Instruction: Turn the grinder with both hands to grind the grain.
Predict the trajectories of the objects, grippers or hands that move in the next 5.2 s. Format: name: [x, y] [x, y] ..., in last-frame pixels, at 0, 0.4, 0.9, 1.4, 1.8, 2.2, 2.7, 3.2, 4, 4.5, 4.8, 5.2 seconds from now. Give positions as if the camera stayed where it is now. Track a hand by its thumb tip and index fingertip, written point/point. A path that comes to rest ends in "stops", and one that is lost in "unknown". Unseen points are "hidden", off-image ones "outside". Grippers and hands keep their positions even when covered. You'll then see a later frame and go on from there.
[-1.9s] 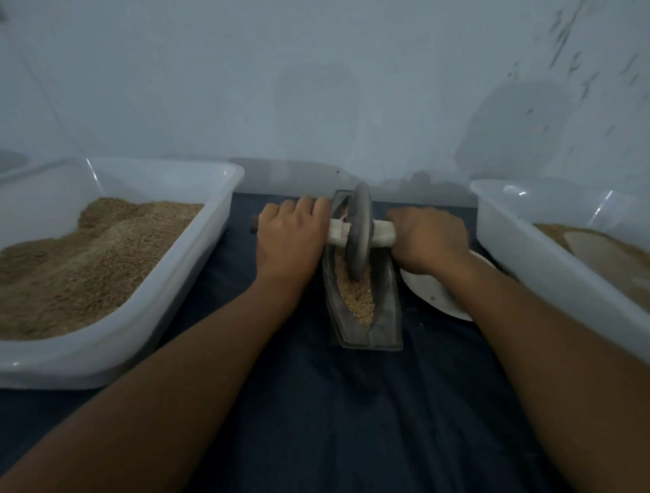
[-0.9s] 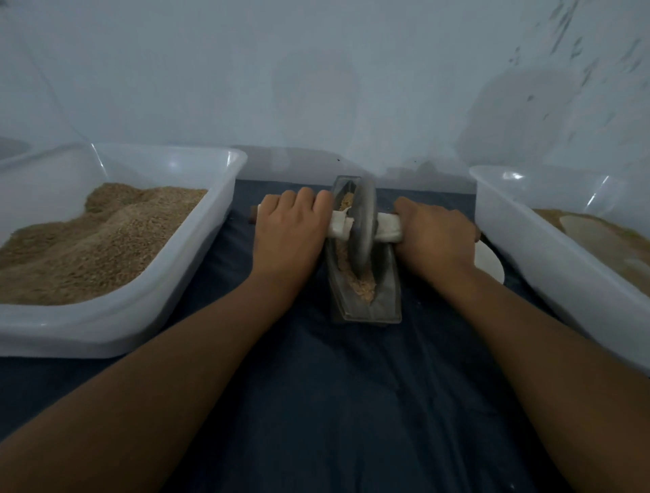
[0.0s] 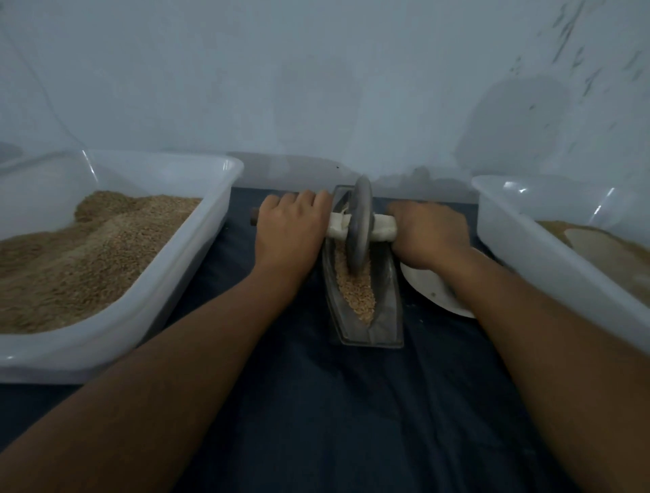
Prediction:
metal grinding wheel with handle: [360, 226] [364, 242] [364, 241] [361, 222] [361, 218] [364, 232] [361, 249] [359, 232] [361, 231] [360, 243] [362, 236] [359, 220]
left hand: [308, 215]/[315, 214] [304, 236]/[311, 232] [304, 231]/[311, 230] [310, 213]/[313, 211] [310, 207]/[315, 209] [310, 220]/[314, 219] [302, 252]/[308, 243] [306, 225]/[311, 223] [310, 223]/[314, 219] [302, 244]/[307, 239] [304, 228]/[310, 226] [312, 212]/[315, 210]
right hand: [393, 238]/[391, 228] [402, 251]/[407, 240] [400, 248]/[408, 240] [390, 240]/[389, 226] [387, 237]/[387, 224] [393, 243]/[399, 233] [407, 254]/[410, 248] [394, 243]/[396, 234] [390, 240]/[394, 232] [404, 245]/[406, 240] [398, 242]/[403, 236] [389, 242]/[390, 228]

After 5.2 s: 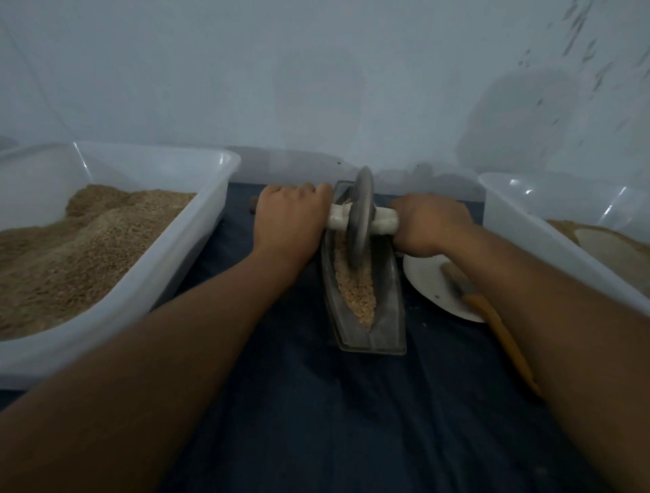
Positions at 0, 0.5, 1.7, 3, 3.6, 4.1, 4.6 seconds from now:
metal grinding wheel with handle: [361, 218] [361, 220] [362, 226] [367, 247] [363, 225] [361, 216] [364, 238]
left hand: [311, 209]/[314, 207] [310, 212]/[315, 209] [303, 217]/[309, 216] [302, 243]/[309, 237] [306, 215]/[312, 215] [310, 206]/[314, 206] [304, 227]/[309, 229]
right hand: [392, 241]/[393, 226] [392, 237]/[394, 227] [396, 236]/[400, 230] [420, 250]/[420, 248] [395, 238]/[397, 231] [392, 238]/[395, 225] [409, 248]/[411, 241]

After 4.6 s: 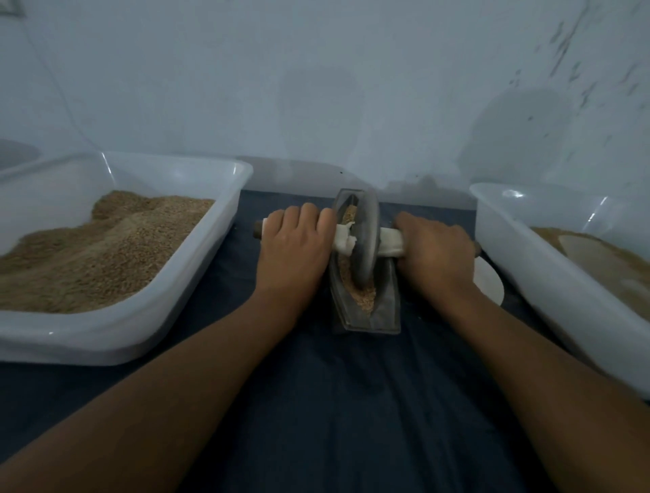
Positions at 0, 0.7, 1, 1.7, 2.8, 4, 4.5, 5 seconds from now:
metal grinding wheel with handle: [366, 240] [362, 235] [363, 222] [364, 233] [363, 229] [369, 247] [363, 233] [362, 217]
left hand: [312, 230]/[317, 231] [313, 235]/[318, 224] [315, 213]/[320, 206] [315, 228]/[322, 219] [318, 223]/[321, 218] [312, 244]/[318, 239] [317, 223]/[319, 220] [315, 206]/[321, 208]
right hand: [406, 250]/[407, 243] [395, 242]/[399, 236] [392, 249]/[394, 234] [394, 245]/[395, 237] [394, 244]/[394, 234] [412, 254]/[415, 250] [396, 244]/[400, 238] [395, 248]/[394, 234]

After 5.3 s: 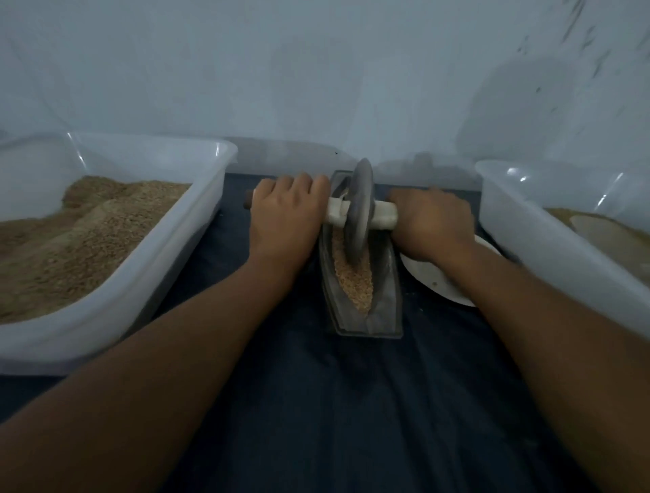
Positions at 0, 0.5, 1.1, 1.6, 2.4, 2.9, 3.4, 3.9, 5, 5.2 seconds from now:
metal grinding wheel with handle: [360, 212] [366, 233] [359, 216] [358, 199] [359, 232] [360, 221] [359, 200] [359, 217] [357, 206] [356, 199]
left hand: [303, 201]/[309, 204] [305, 225]/[308, 222] [303, 207]/[307, 206] [308, 189]/[312, 189] [302, 238]/[305, 226] [303, 216]/[306, 212] [304, 192]/[309, 194] [302, 208]/[308, 208] [306, 198]/[308, 198] [303, 189]/[308, 193]
right hand: [392, 224]/[394, 216] [418, 235]/[417, 235] [393, 226]/[399, 221] [392, 233]/[394, 218] [410, 234]/[411, 232] [397, 229]/[402, 225] [387, 230]/[392, 216] [399, 225]/[402, 221] [388, 225]/[389, 211] [389, 226]/[390, 213]

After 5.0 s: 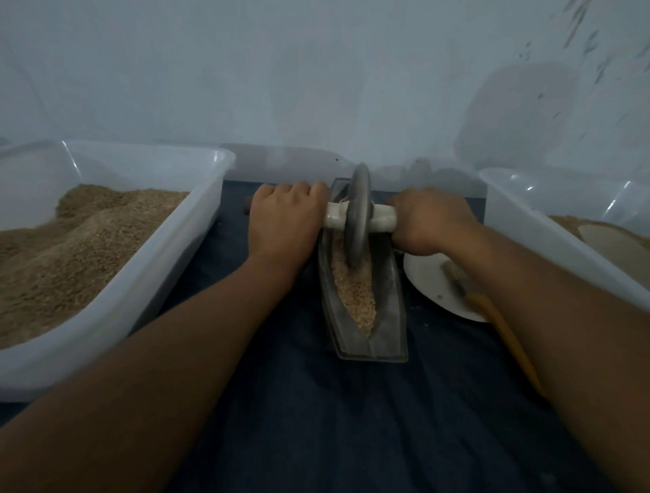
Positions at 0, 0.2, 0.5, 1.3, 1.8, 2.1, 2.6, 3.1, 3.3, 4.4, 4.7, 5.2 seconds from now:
metal grinding wheel with handle: [359, 215] [358, 209] [357, 215] [365, 237] [358, 238] [360, 225] [361, 207] [361, 228] [362, 236] [372, 252] [372, 248] [359, 223]
left hand: [306, 208]/[308, 208] [303, 199]/[308, 202] [307, 210]/[308, 208] [295, 239]/[306, 227] [301, 257]/[303, 236] [305, 231]/[310, 214] [309, 198]/[312, 193] [303, 228]/[311, 215] [299, 244]/[309, 229] [285, 251]/[303, 240] [299, 241]/[310, 238] [308, 223]/[312, 212]
right hand: [391, 235]/[392, 221] [392, 236]/[392, 222] [391, 232]/[393, 219] [415, 241]/[417, 237] [406, 239]/[407, 237] [397, 238]/[398, 228] [397, 242]/[396, 227] [398, 240]/[405, 233] [409, 245]/[412, 238] [421, 252]/[416, 238] [422, 252]/[417, 244] [393, 237]/[399, 229]

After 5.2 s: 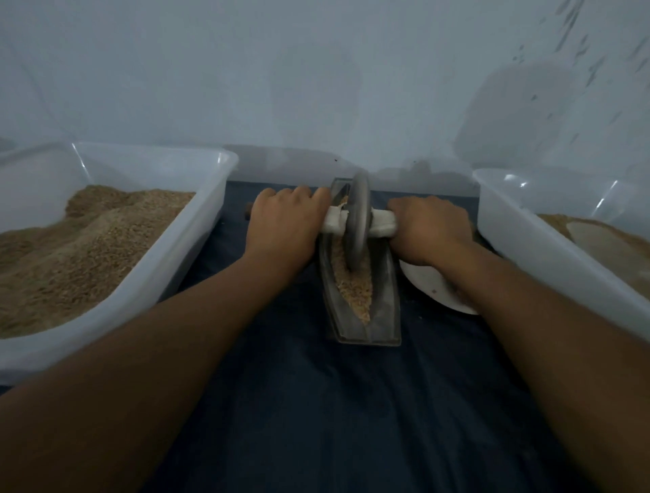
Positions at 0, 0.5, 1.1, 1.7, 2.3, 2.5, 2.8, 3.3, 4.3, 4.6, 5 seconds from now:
metal grinding wheel with handle: [356, 222] [360, 208] [362, 231] [361, 238] [355, 216] [355, 214] [357, 222] [360, 240] [353, 211] [353, 216] [357, 234]
left hand: [308, 222]/[312, 211] [310, 194]/[316, 184] [303, 227]/[311, 220] [302, 246]/[309, 230] [310, 209]/[313, 206] [312, 206]/[312, 202] [308, 220]/[312, 210] [301, 239]/[306, 234] [306, 207]/[307, 206] [306, 212]/[307, 210] [300, 234]/[304, 230]
right hand: [390, 235]/[395, 227] [389, 240]/[393, 228] [394, 244]/[400, 233] [397, 250]/[405, 237] [391, 247]/[394, 230] [391, 248]/[395, 231] [390, 236]/[391, 226] [409, 249]/[411, 244] [385, 234]/[384, 215] [387, 228]/[386, 214] [394, 236]/[389, 226]

